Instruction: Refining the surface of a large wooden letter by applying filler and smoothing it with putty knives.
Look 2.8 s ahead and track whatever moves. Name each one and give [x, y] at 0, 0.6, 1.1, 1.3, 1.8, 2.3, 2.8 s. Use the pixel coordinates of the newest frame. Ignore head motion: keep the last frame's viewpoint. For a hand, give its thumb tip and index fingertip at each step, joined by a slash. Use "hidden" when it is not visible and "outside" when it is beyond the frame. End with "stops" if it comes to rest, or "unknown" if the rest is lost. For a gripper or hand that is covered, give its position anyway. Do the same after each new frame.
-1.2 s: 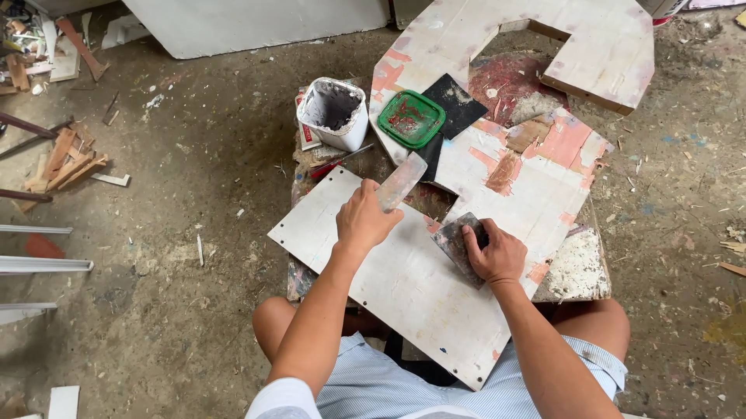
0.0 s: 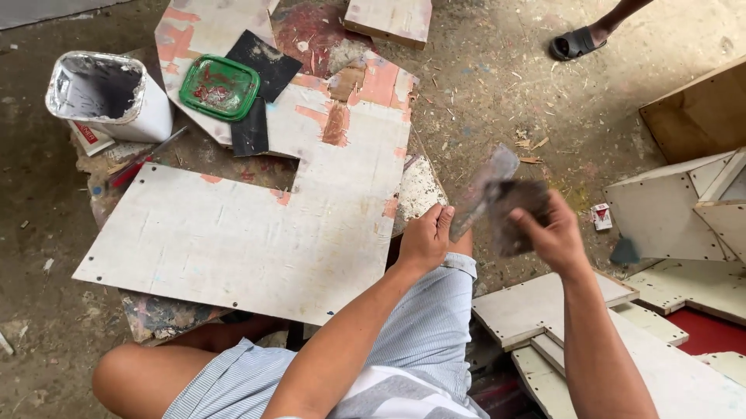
narrow metal putty knife: [481, 192] [477, 204] [473, 234] [462, 227] [462, 197] [466, 189] [452, 191]
wide dark metal scraper: [516, 218] [526, 207] [548, 204] [589, 194] [547, 206] [527, 225] [496, 260]
left hand: [450, 210]/[447, 227] [444, 227]/[440, 243] [447, 249]/[432, 261] [437, 248]/[433, 267] [473, 240]/[461, 213] [468, 193]/[455, 214] [455, 199]/[446, 218]
right hand: [508, 222]/[515, 211] [532, 205]/[544, 199] [559, 197]/[577, 199] [602, 199]/[607, 197] [552, 216]/[552, 201] [530, 232]/[522, 215] [515, 241]/[497, 250]

